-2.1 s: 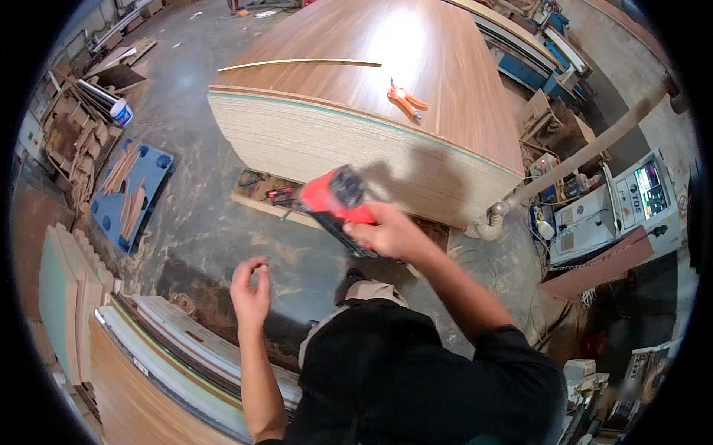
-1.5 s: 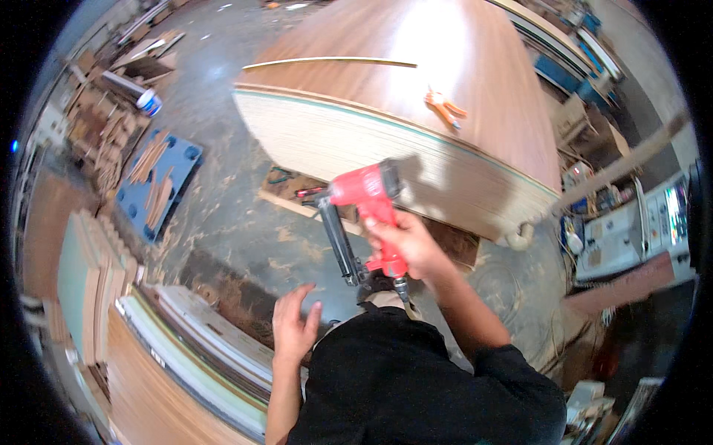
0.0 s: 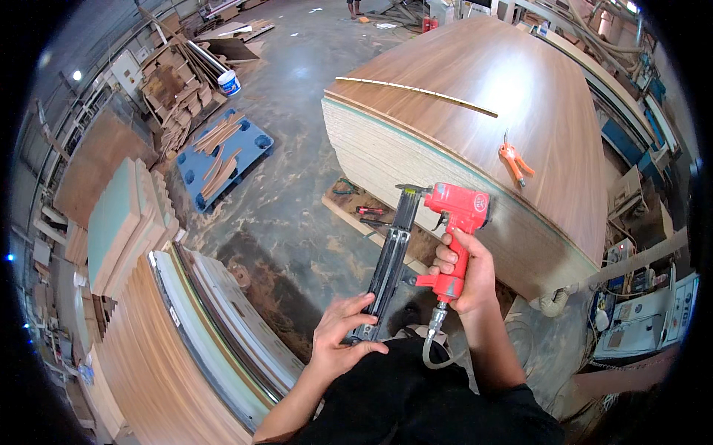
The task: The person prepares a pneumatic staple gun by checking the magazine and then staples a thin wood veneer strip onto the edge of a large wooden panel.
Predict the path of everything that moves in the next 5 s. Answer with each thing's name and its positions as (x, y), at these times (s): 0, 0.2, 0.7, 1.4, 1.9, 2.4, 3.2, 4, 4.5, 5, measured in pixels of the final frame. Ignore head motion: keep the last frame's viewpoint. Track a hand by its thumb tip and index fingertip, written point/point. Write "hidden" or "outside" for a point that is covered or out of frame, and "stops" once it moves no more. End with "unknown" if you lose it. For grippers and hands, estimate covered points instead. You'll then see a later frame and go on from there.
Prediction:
red pneumatic staple gun: (443, 231) (450, 233) (446, 236) (436, 232) (415, 240) (423, 235) (430, 239) (418, 242) (411, 243) (413, 250)
translucent air hose: (430, 358) (432, 359) (430, 362) (420, 367) (411, 371) (416, 368) (420, 370) (416, 372) (416, 368) (421, 363)
left hand: (388, 348)/(373, 319) (386, 357)/(373, 326) (384, 356)/(372, 326) (379, 344)/(371, 320) (361, 268)/(347, 235) (385, 237)/(372, 206) (367, 233)/(370, 221) (361, 250)/(362, 244) (360, 256)/(363, 246) (360, 257)/(358, 253)
right hand: (459, 229)/(451, 239) (468, 229)/(459, 240) (465, 233)/(456, 243) (434, 241)/(437, 240) (420, 247)/(418, 247) (424, 249)/(423, 246) (433, 252)/(431, 252) (419, 254)/(414, 250) (418, 244)/(415, 247) (421, 245)/(419, 251)

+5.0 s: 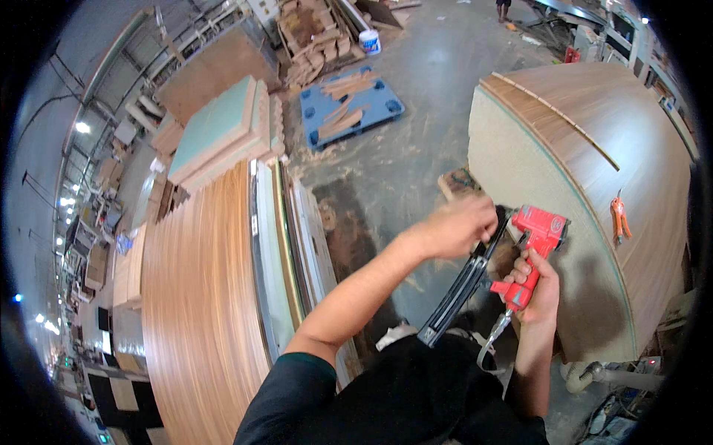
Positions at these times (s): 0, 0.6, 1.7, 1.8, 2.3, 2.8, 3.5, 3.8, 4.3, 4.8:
red pneumatic staple gun: (526, 251) (502, 237) (519, 438) (512, 439) outside outside outside outside (572, 385) (587, 335)
translucent air hose: (482, 359) (470, 364) (494, 430) (495, 432) outside outside outside (538, 434) hidden hidden
left hand: (483, 237)/(484, 231) (413, 236)/(411, 230) (369, 346)/(368, 347) (370, 336)/(368, 337) (502, 347)/(500, 342) (528, 364)/(531, 358) (537, 356)/(537, 351) (537, 349)/(535, 345) (527, 333)/(523, 334) (529, 318)/(527, 316)
right hand: (534, 250)/(530, 254) (506, 243)/(505, 243) (512, 439)/(513, 443) (508, 443)/outside outside outside outside outside (565, 397)/(569, 392) (588, 339)/(587, 325)

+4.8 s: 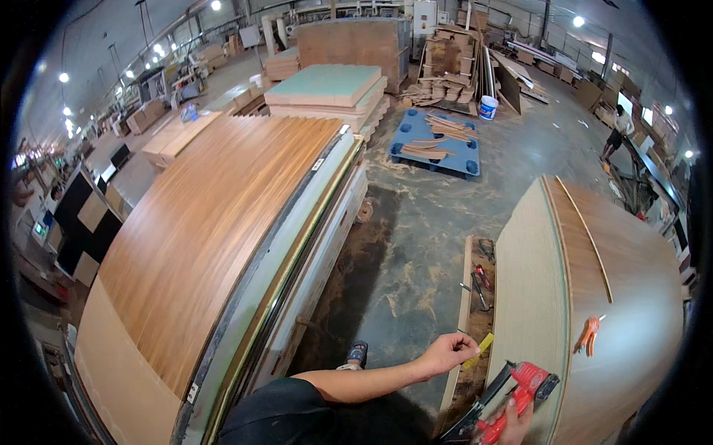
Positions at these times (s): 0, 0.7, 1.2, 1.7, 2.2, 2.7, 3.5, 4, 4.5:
red pneumatic staple gun: (515, 398) (493, 237) (499, 179) (490, 158) (477, 148) (475, 142) (478, 143) stops
yellow strip of staples: (479, 350) (425, 233) (474, 173) (464, 151) (451, 141) (459, 145) stops
translucent air hose: hidden (443, 319) (470, 236) (465, 213) (454, 207) (452, 187) stops
left hand: (477, 350)/(474, 351) (420, 233)/(418, 236) (470, 177)/(466, 179) (462, 155)/(456, 160) (450, 147)/(444, 148) (459, 149)/(451, 148) (460, 150)/(456, 153) (459, 147)/(453, 150) (459, 152)/(453, 157)
right hand: (514, 400)/(518, 391) (495, 239)/(492, 239) (504, 179)/(500, 181) (495, 158)/(490, 161) (481, 147)/(477, 150) (480, 144)/(477, 145) (484, 145)/(480, 146) (482, 147)/(479, 148) (478, 148)/(478, 151)

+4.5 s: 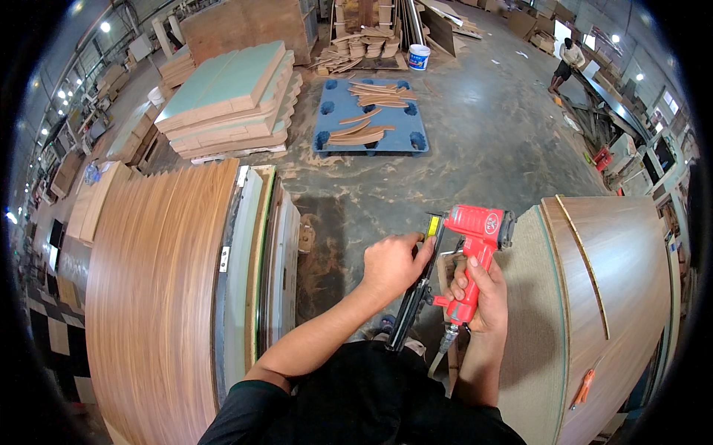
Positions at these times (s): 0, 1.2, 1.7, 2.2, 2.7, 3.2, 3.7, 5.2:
red pneumatic staple gun: (468, 251) (427, 259) (408, 241) (501, 250) (581, 331) (540, 374) (476, 276) outside
long thin wood strip: (590, 265) (590, 265) (590, 265) (590, 265) (590, 265) (583, 269) (583, 288) (205, 231)
translucent air hose: (435, 364) (410, 355) (382, 350) (414, 332) (467, 306) (505, 281) (478, 215) (258, 70)
left hand: (432, 242)/(418, 241) (381, 297)/(369, 253) (334, 263)/(380, 243) (434, 231)/(474, 237) (525, 258)/(535, 245) (554, 211)/(560, 208) (553, 231)/(550, 236) (279, 174)/(271, 178)
right hand: (473, 257)/(469, 254) (450, 251)/(438, 250) (426, 237)/(411, 236) (510, 258)/(500, 256) (574, 328)/(576, 333) (536, 369)/(527, 372) (466, 261)/(460, 250) outside

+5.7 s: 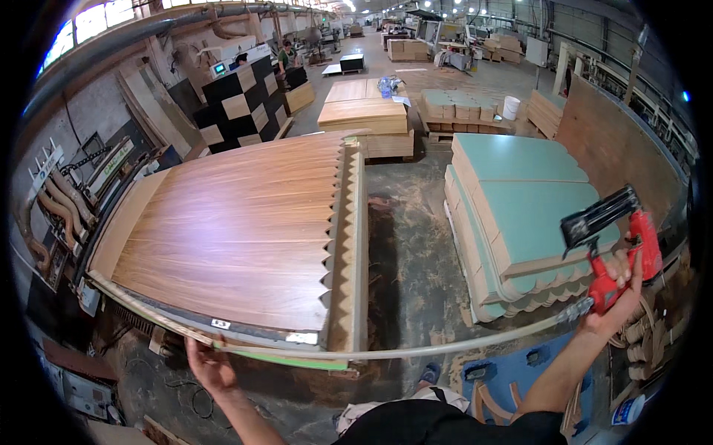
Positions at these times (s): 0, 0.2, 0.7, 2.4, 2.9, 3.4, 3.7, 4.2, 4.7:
red pneumatic staple gun: (616, 245) (585, 216) (522, 153) (379, 47) (311, 53) (257, 68) (260, 91) (278, 109) (286, 117)
long thin wood strip: (145, 313) (101, 293) (129, 148) (276, 107) (278, 129) (297, 144) (321, 144) (333, 129) (324, 143)
translucent air hose: (412, 352) (463, 291) (394, 168) (337, 97) (306, 115) (257, 97) (262, 109) (260, 80) (265, 83)
left hand: (187, 342)/(194, 330) (162, 306)/(167, 294) (196, 147)/(195, 136) (305, 97)/(303, 102) (304, 108)/(302, 113) (317, 122)/(318, 129) (325, 123)/(327, 130) (329, 118)/(330, 123) (332, 124)/(333, 129)
right hand: (636, 254)/(630, 238) (602, 223)/(594, 211) (545, 163)/(539, 164) (382, 37)/(382, 40) (323, 42)/(325, 46) (265, 69)/(261, 67) (258, 91)/(256, 87) (267, 145)/(267, 145) (283, 156)/(271, 154)

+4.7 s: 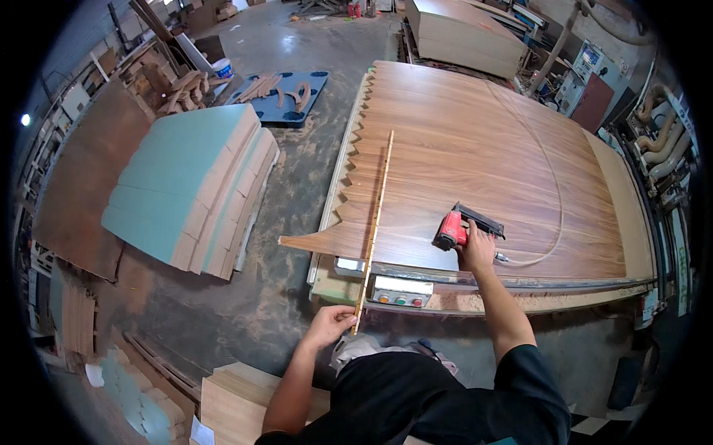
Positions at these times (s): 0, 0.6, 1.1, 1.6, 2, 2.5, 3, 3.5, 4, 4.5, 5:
red pneumatic staple gun: (462, 229) (459, 219) (462, 221) (462, 220) (462, 219) (464, 214) (464, 214) (464, 214) (464, 214) (459, 215) (463, 220)
long thin wood strip: (377, 228) (388, 220) (394, 222) (391, 218) (391, 221) (364, 217) (323, 252) (380, 159) (393, 207) stops
translucent air hose: (559, 211) (542, 184) (544, 188) (550, 186) (548, 187) (569, 158) (569, 158) (569, 158) (569, 158) (569, 159) (576, 164)
left hand: (357, 319)/(358, 312) (367, 296)/(374, 292) (377, 300)/(378, 290) (386, 310)/(372, 286) (384, 311)/(372, 293) (332, 294)/(326, 283) (270, 331)/(259, 312) (325, 303)/(316, 285) (364, 315)/(358, 295) (381, 307)/(369, 290) (387, 303)/(382, 289)
right hand: (456, 245)/(472, 217) (456, 245)/(471, 222) (456, 243)/(472, 221) (455, 244)/(470, 221) (456, 243)/(469, 222) (406, 212)/(402, 188) (354, 218)/(346, 211) (377, 166)/(382, 163) (390, 204)/(399, 198) (467, 232)/(466, 219) (456, 240)/(462, 225)

